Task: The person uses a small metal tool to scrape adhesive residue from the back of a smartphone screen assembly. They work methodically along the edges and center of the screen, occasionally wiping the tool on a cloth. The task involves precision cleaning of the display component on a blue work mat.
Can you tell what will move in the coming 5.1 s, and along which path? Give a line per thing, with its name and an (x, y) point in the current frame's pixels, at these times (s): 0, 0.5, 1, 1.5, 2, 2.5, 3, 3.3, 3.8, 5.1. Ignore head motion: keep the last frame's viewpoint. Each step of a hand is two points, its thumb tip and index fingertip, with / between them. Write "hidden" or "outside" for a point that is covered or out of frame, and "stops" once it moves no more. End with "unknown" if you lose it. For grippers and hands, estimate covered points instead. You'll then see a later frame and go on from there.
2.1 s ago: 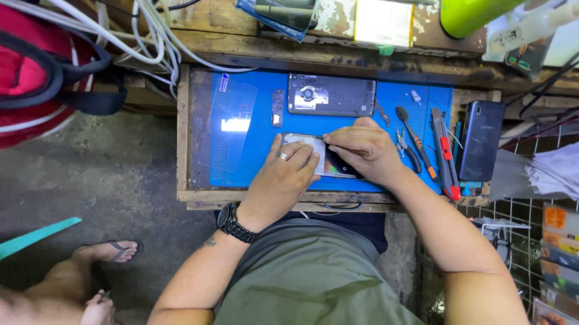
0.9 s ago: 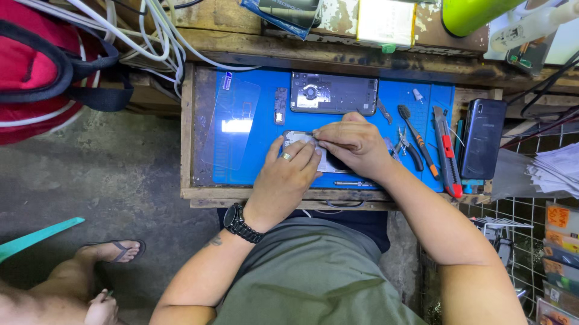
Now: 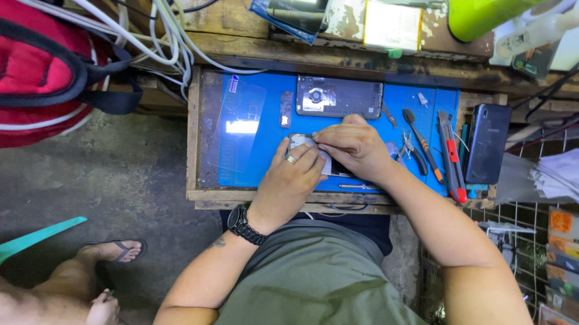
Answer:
small metal scraper with brown handle: (336, 145) (327, 146) (328, 146) (370, 152) (396, 158) (390, 156) (354, 151) (331, 149) (358, 151) (395, 152)
right hand: (320, 148)/(315, 140) (314, 149)/(309, 140) (314, 148)/(310, 140) (358, 153)/(353, 145) (384, 159)/(380, 150) (376, 157)/(373, 149) (341, 154)/(338, 147) (317, 149)/(315, 143) (346, 152)/(342, 146) (379, 154)/(382, 150)

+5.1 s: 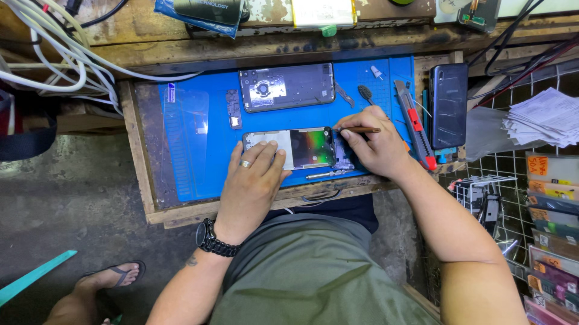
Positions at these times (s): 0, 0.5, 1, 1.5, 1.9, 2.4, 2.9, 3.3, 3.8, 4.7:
small metal scraper with brown handle: (358, 129) (358, 130) (356, 138) (358, 143) (351, 155) (336, 146) (335, 141) (334, 134) (333, 140) (349, 139)
right hand: (342, 134)/(344, 129) (342, 136)/(344, 131) (342, 141)/(342, 135) (346, 147)/(345, 141) (343, 152)/(344, 147) (338, 160)/(336, 151) (336, 156)/(334, 144) (334, 150)/(333, 139) (336, 152)/(333, 140) (338, 142)/(336, 135)

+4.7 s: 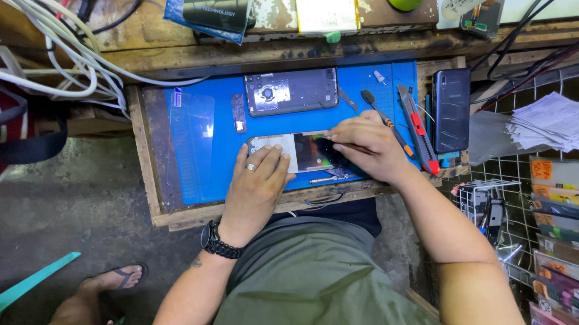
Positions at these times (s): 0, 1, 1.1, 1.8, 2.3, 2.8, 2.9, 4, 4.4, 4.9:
small metal scraper with brown handle: (350, 144) (364, 145) (364, 143) (356, 197) (322, 133) hidden hidden hidden hidden hidden
black and orange brush: (385, 118) (385, 118) (385, 118) (385, 118) (385, 118) (385, 118) (385, 118) (342, 135) (317, 141) (263, 148)
silver and black phone screen assembly: (293, 153) (285, 144) (285, 142) (281, 149) (284, 153) (288, 150) (288, 149) (283, 151) (286, 153) (278, 154)
left hand: (293, 179)/(286, 155) (282, 167)/(276, 147) (283, 167)/(276, 147) (315, 206)/(310, 204) (276, 182)/(268, 156) (270, 178)/(270, 159) (270, 178)/(269, 159) (261, 187)/(268, 162) stops
right hand: (339, 147)/(337, 141) (357, 159)/(356, 148) (357, 159)/(356, 149) (348, 199)/(336, 196) (326, 152)/(317, 136) (399, 139)/(404, 119) (405, 138)/(404, 115) (364, 151)/(340, 133) (341, 158)/(319, 137) (288, 161)/(265, 143)

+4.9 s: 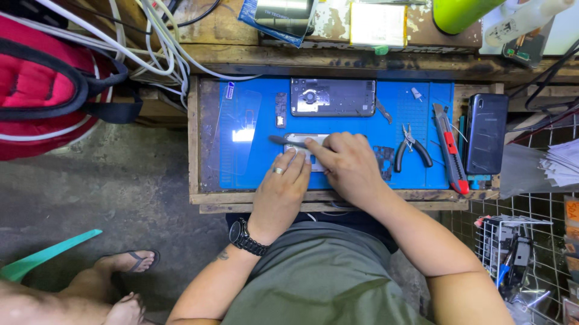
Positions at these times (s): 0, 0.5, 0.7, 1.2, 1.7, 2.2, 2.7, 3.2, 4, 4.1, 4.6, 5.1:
black and orange brush: (307, 146) (321, 150) (323, 142) (314, 161) (312, 157) (315, 151) (320, 146) (318, 148) (309, 152) (312, 141) (297, 169) (423, 147)
left hand: (302, 181)/(308, 158) (302, 181)/(308, 158) (302, 180)/(306, 162) (315, 187)/(304, 164) (318, 195)/(303, 166) (318, 194)/(303, 167) (318, 194)/(303, 168) (317, 194)/(303, 166) (317, 196)/(303, 168) (318, 196)/(304, 168) (316, 197)/(306, 168) (319, 197)/(308, 171)
right hand: (327, 162)/(310, 141) (336, 171)/(320, 148) (337, 161)/(322, 139) (338, 177)/(322, 152) (332, 168)/(316, 147) (336, 167)/(319, 149) (333, 169)/(320, 144) (333, 166)/(316, 147) (322, 165)/(308, 143) (325, 162)/(311, 138) (324, 181)/(303, 160) (427, 161)/(432, 142)

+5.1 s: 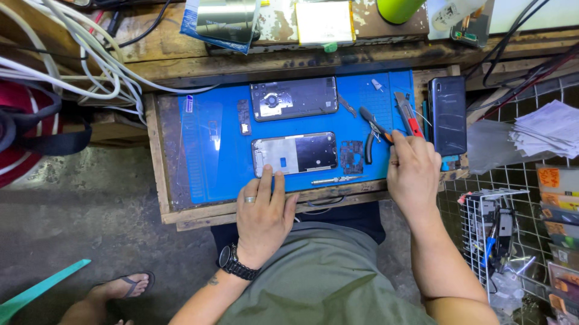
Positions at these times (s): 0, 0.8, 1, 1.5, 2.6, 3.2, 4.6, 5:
right hand: (394, 148)/(395, 129) (278, 147)/(275, 138) (270, 144)/(267, 138) (265, 142)/(264, 140) (266, 142)/(265, 140) (268, 142)/(267, 140) (264, 143)/(265, 140) (263, 144)/(263, 142)

